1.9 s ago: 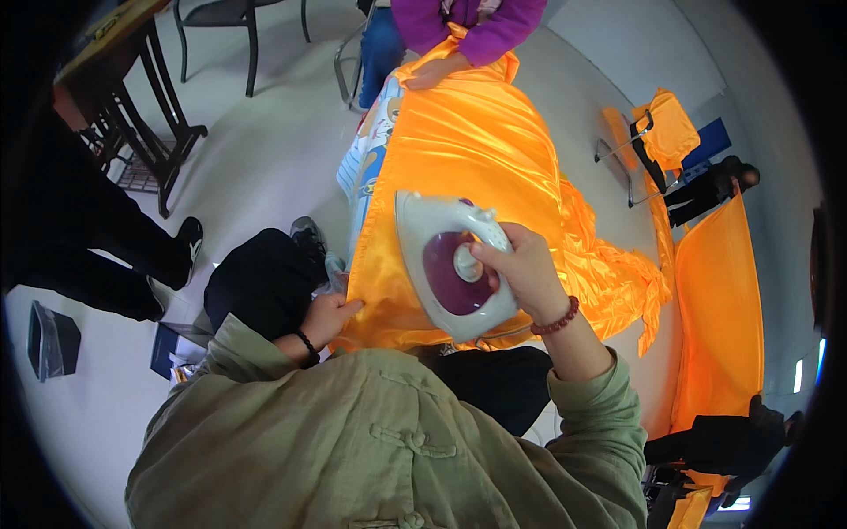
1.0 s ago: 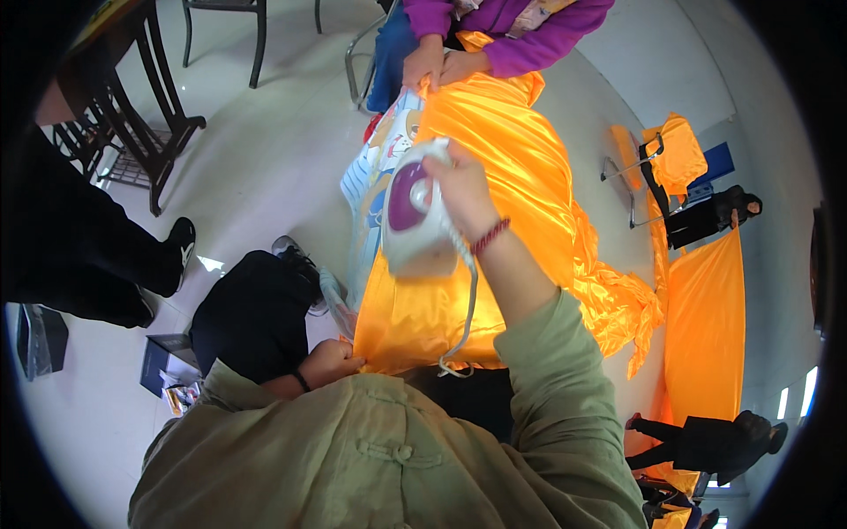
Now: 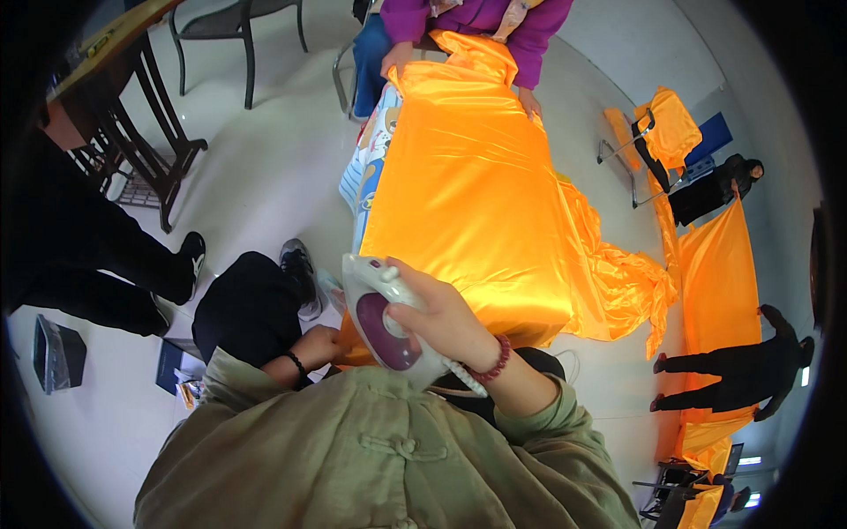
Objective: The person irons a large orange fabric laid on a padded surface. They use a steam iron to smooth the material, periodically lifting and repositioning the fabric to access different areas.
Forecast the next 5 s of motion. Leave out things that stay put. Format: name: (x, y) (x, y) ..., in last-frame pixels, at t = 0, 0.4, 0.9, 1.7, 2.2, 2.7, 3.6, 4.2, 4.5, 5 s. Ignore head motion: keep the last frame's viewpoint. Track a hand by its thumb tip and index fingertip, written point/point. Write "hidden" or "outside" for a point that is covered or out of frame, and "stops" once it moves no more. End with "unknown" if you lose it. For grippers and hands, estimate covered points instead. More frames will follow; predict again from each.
white and purple steam iron: (392, 323) (462, 303) (426, 176) (540, 175) (437, 160) (533, 159) (453, 128) (543, 157) (466, 108) (429, 138)
large orange satin fabric: (463, 198) (475, 188) (438, 242) (464, 224) (448, 226) (457, 216) (441, 212) (458, 216) (440, 212) (442, 219)
left hand: (349, 350)/(346, 354) (355, 293)/(357, 303) (337, 311)/(331, 319) (322, 321)/(322, 327) (328, 302)/(329, 311) (312, 315)/(317, 327) (311, 318)/(313, 334) (314, 326)/(315, 347) (314, 327)/(315, 349) (309, 323)/(312, 339)
right hand: (394, 309)/(387, 262) (473, 287)/(481, 241) (417, 161)/(414, 153) (553, 153)/(550, 145) (441, 129)/(439, 126) (546, 135)/(545, 130) (462, 110)/(461, 98) (561, 138)/(556, 124) (473, 86)/(471, 79) (433, 107)/(432, 101)

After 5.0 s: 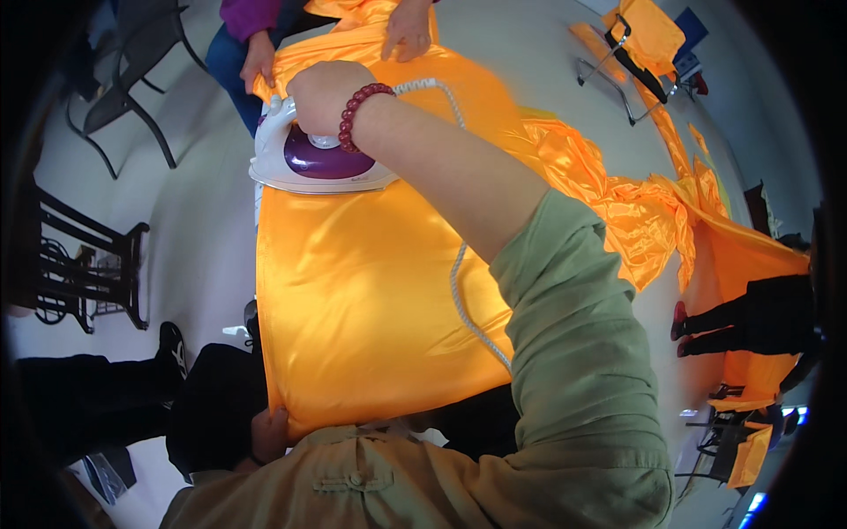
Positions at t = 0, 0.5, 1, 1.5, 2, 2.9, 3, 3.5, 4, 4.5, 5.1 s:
white and purple steam iron: (320, 156) (522, 117) (485, 104) (331, 93) (324, 274) (452, 101) (455, 105) (543, 278) (567, 377) (455, 334) (405, 404)
large orange satin fabric: (390, 238) (416, 226) (410, 228) (369, 240) (388, 154) (404, 246) (412, 253) (426, 264) (421, 278) (385, 290) (364, 236)
left hand: (279, 408)/(290, 419) (277, 409)/(286, 418) (282, 409)/(295, 418) (289, 413)/(297, 424) (197, 260)/(171, 208) (320, 422)/(364, 413) (319, 417)/(364, 412) (332, 422)/(362, 394) (416, 365)/(453, 330) (283, 360)/(275, 331) (302, 393)/(311, 394)
right hand: (307, 114)/(307, 103) (538, 82)/(533, 69) (494, 67)/(479, 59) (318, 62)/(321, 52) (316, 247)/(318, 238) (445, 66)/(456, 66) (450, 70)/(461, 64) (567, 261)/(566, 244) (594, 364)/(601, 347) (470, 308)/(469, 292) (411, 380)/(425, 358)

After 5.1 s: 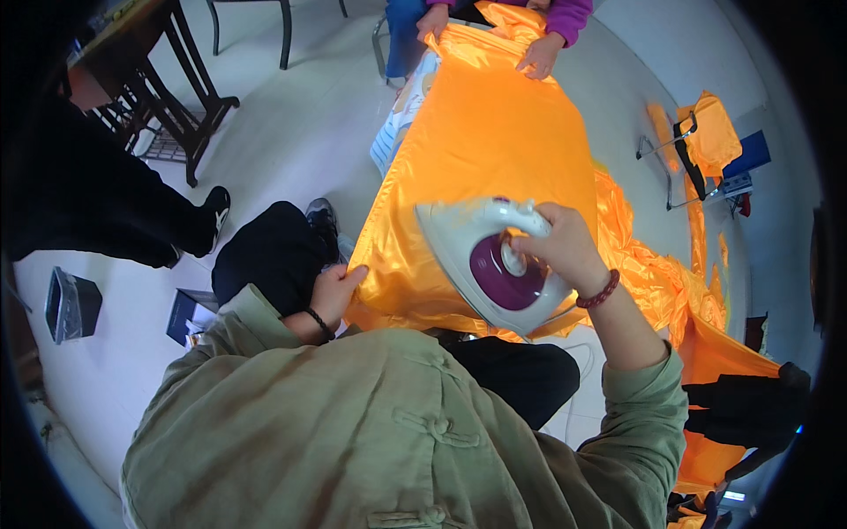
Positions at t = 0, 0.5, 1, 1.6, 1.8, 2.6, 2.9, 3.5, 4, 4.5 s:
white and purple steam iron: (495, 264) (437, 172) (453, 101) (393, 290) (436, 241) (481, 253) (491, 299) (604, 311) (501, 251) (620, 306)
large orange satin fabric: (483, 165) (521, 132) (464, 190) (494, 178) (511, 148) (493, 161) (510, 205) (496, 221) (535, 184) (491, 214)
left hand: (365, 269)/(368, 276) (373, 293)/(359, 302) (378, 303)/(374, 311) (339, 304)/(340, 304) (342, 307)/(344, 302) (334, 318)/(335, 321) (323, 312)/(322, 313) (328, 308)/(326, 311) (307, 299)/(300, 304) (321, 307)/(318, 309)
right hand: (513, 241)/(522, 234) (433, 129)/(443, 119) (443, 51)/(455, 66) (384, 255)/(386, 231) (439, 205)/(431, 183) (480, 221)/(483, 195) (496, 280)/(505, 243) (615, 285)/(627, 274) (498, 217)/(500, 191) (633, 275)/(639, 270)

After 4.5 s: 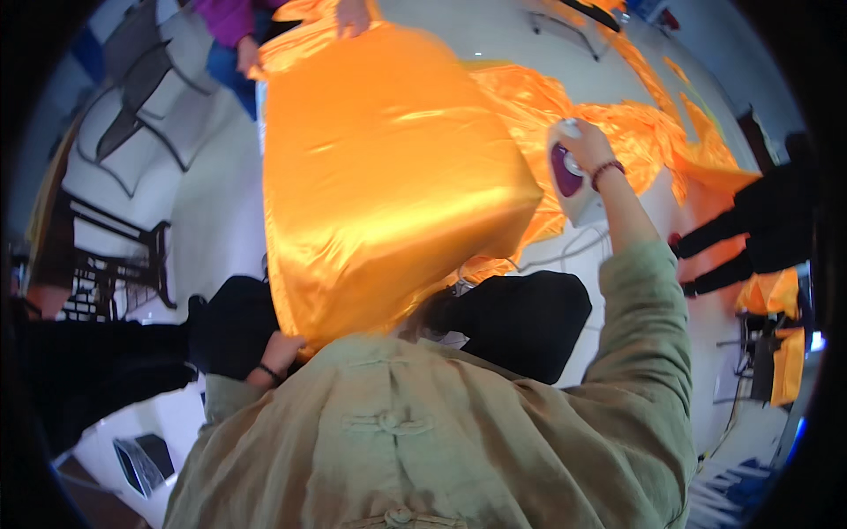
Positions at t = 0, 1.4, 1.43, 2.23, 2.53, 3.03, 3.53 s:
white and purple steam iron: (573, 172) (573, 171) (574, 172) (589, 157) (608, 172) (633, 193) (577, 185)
large orange satin fabric: (390, 172) (380, 148) (380, 147) (414, 122) (426, 124) (456, 110) (421, 129)
left hand: (302, 342)/(303, 344) (341, 312)/(350, 306) (350, 307)/(358, 300) (465, 183)/(459, 199) (465, 184)/(461, 200) (483, 151)/(484, 154) (363, 240)/(370, 244)
right hand: (562, 133)/(569, 124) (580, 134)/(582, 129) (582, 135)/(584, 130) (623, 133)/(621, 121) (647, 155)/(645, 142) (676, 184)/(676, 169) (622, 170)/(621, 157)

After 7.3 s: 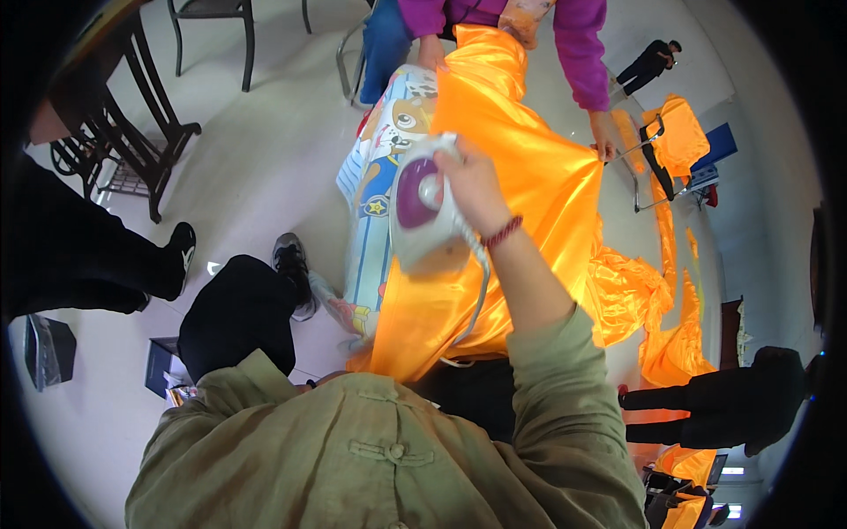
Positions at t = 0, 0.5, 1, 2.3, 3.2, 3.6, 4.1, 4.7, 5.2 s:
white and purple steam iron: (426, 205) (444, 102) (442, 172) (531, 187) (430, 221) (439, 201) (501, 409) (611, 401) (589, 397)
large orange satin fabric: hidden hidden hidden (464, 236) (523, 207) (519, 209) (504, 225) (522, 275) (518, 232)
right hand: (437, 152)/(435, 139) (461, 48)/(458, 53) (446, 114)/(444, 116) (549, 142)/(547, 145) (432, 164)/(434, 154) (446, 144)/(447, 142) (537, 389)/(538, 347) (639, 405)/(649, 391) (619, 402)/(633, 383)

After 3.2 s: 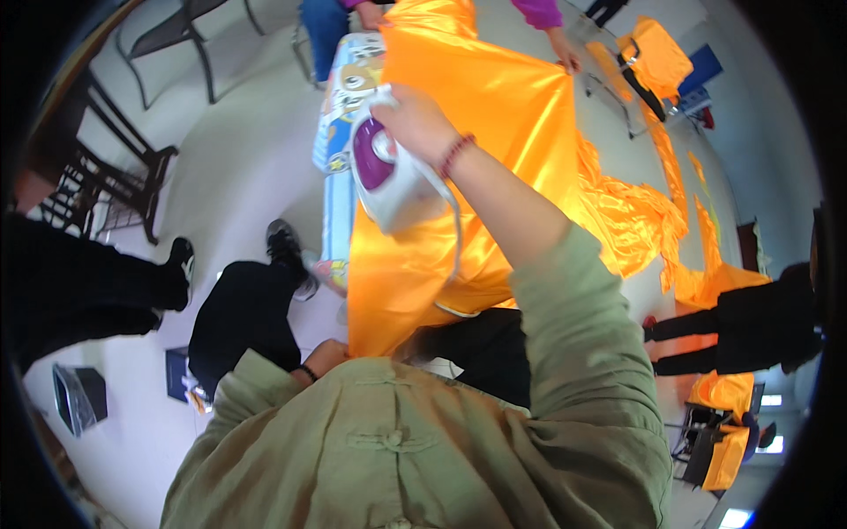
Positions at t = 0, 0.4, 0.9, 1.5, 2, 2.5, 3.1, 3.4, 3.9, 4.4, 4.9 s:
white and purple steam iron: (392, 165) (398, 145) (490, 338) (626, 322) (601, 320) (608, 331) (496, 290) (385, 251) (381, 244) (384, 112) (381, 118)
large orange satin fabric: (496, 139) (494, 143) (478, 160) (495, 196) (491, 161) (477, 173) (460, 131) (469, 140) (470, 138) (437, 194) (439, 199)
left hand: (360, 362)/(355, 362) (353, 366)/(348, 362) (352, 365)/(347, 360) (337, 269)/(357, 258) (373, 264)/(375, 260) (363, 289)/(365, 286) (366, 317)/(359, 325) (364, 328)/(357, 335) (377, 351)/(373, 354) (376, 373)/(372, 374) (376, 372)/(373, 372)
right hand: (377, 110)/(382, 102) (388, 88)/(393, 89) (524, 309)/(516, 261) (658, 321)/(667, 306) (635, 322)/(648, 299) (639, 335)/(655, 308) (520, 274)/(534, 214) (384, 222)/(400, 173) (376, 211)/(392, 169) (371, 64)/(376, 64) (367, 70)/(369, 70)

